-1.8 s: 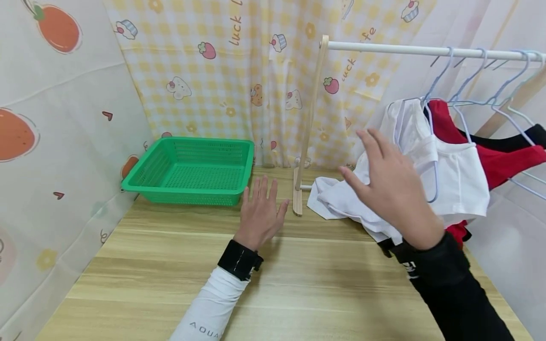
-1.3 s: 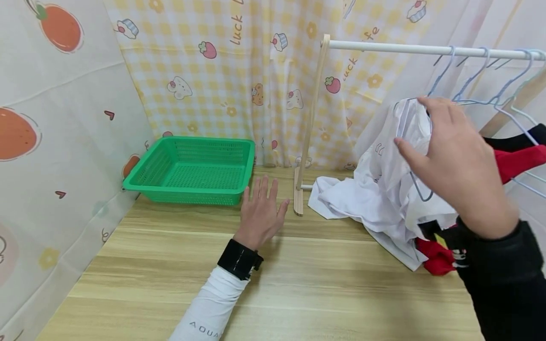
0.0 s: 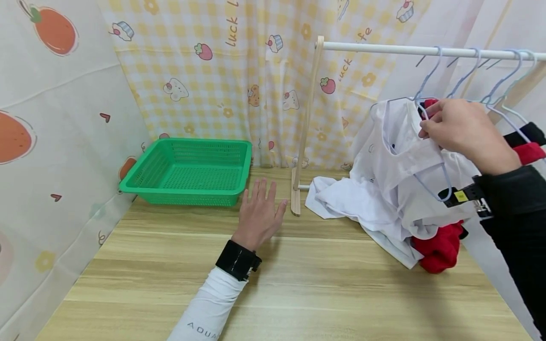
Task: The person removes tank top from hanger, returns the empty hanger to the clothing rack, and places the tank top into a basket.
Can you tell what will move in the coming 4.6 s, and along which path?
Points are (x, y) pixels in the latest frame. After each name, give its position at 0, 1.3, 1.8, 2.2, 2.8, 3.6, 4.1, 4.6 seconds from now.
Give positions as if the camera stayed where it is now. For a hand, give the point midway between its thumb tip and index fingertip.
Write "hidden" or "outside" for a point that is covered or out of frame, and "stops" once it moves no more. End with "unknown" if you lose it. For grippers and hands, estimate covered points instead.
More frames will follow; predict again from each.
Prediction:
plain white tank top: (392, 175) (371, 207) (360, 214) (363, 218) (338, 220) (319, 227) (321, 227) (320, 220)
light blue wire hanger: (422, 131) (393, 163) (374, 181) (379, 183) (348, 183) (332, 187) (332, 189) (337, 182)
left hand: (276, 191) (274, 185) (268, 177) (268, 173) (271, 164) (265, 169) (270, 172) (250, 164)
right hand: (426, 131) (407, 161) (393, 189) (409, 187) (374, 179) (338, 174) (331, 175) (350, 170)

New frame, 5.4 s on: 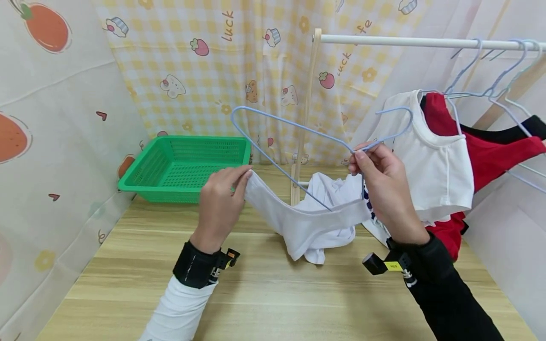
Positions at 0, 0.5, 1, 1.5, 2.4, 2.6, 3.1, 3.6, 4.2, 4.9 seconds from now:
light blue wire hanger: (328, 161) (328, 151) (381, 123) (427, 109) (372, 94) (360, 96) (341, 106) (336, 111) stops
left hand: (248, 171) (259, 182) (255, 179) (255, 177) (259, 177) stops
right hand: (353, 151) (358, 142) (413, 110) (456, 83) (377, 64) (359, 68) (334, 82) (335, 87) (352, 83) (342, 158)

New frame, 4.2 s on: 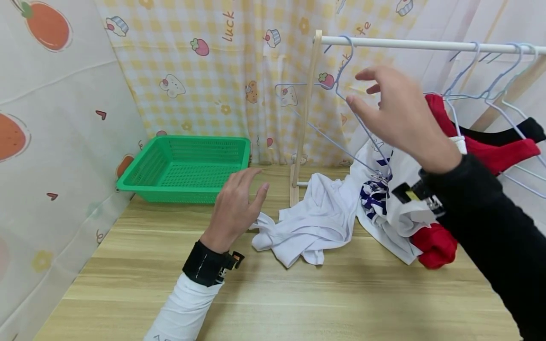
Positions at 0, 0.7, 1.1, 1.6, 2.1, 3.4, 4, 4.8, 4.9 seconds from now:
plain white tank top: (311, 224) (311, 224) (311, 224) (311, 224) (322, 226) (321, 234) (307, 216) (264, 125) (249, 115)
left hand: (260, 178) (261, 178) (264, 179) (301, 191) (324, 215) (324, 230) (308, 203) (256, 106) (238, 92)
right hand: (352, 84) (342, 159) (342, 179) (346, 184) (352, 184) (347, 186) (353, 186) stops

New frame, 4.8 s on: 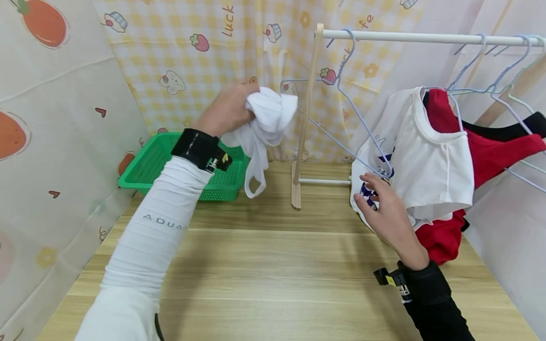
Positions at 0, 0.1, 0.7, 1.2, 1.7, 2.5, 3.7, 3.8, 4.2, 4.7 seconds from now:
plain white tank top: (263, 121) (247, 111) (217, 138) (226, 158) (231, 165) (221, 167) stops
left hand: (257, 102) (238, 88) (205, 116) (210, 147) (224, 157) (243, 136) (277, 173) (276, 174) (277, 178) (278, 182)
right hand: (356, 186) (356, 186) (356, 188) (357, 188) (359, 189) (358, 190) (349, 190) (351, 191) (386, 176) (432, 136)

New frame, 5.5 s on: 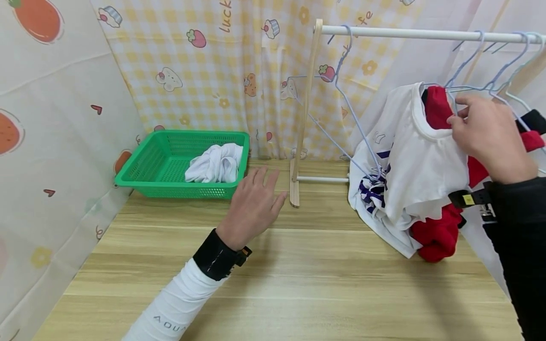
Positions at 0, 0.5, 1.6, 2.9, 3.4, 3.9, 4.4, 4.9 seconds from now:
white tank top with navy print: (406, 166) (411, 166) (409, 199) (358, 215) (336, 219) (335, 221) (335, 229) (334, 224)
light blue wire hanger: (450, 100) (445, 102) (426, 154) (354, 198) (338, 191) (339, 191) (348, 199) (353, 198)
left hand: (278, 183) (280, 184) (278, 186) (283, 190) (273, 182) (274, 185) (288, 192) (280, 188)
right hand: (458, 106) (467, 99) (473, 149) (388, 199) (365, 192) (358, 193) (345, 195) (358, 192)

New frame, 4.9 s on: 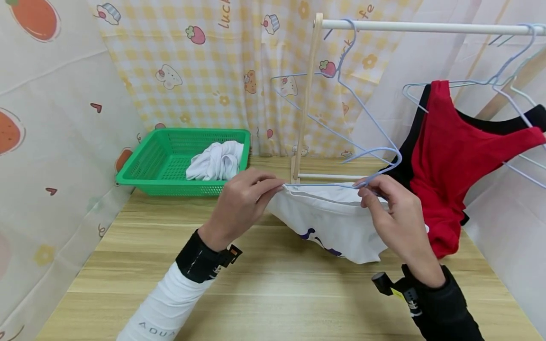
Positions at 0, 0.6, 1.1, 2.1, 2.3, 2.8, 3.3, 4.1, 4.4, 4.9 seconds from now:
white tank top with navy print: (334, 223) (337, 211) (338, 211) (333, 228) (332, 233) stops
light blue wire hanger: (354, 196) (362, 192) (363, 190) (344, 179) (344, 171) (381, 144) (463, 105) (445, 110) (417, 99) (383, 83)
left hand: (280, 186) (262, 173) (262, 170) (298, 207) (299, 209) (290, 203) (286, 199) stops
right hand: (359, 190) (382, 189) (390, 188) (374, 175) (378, 167) (424, 143) (516, 96) (460, 76) (422, 66) (384, 48)

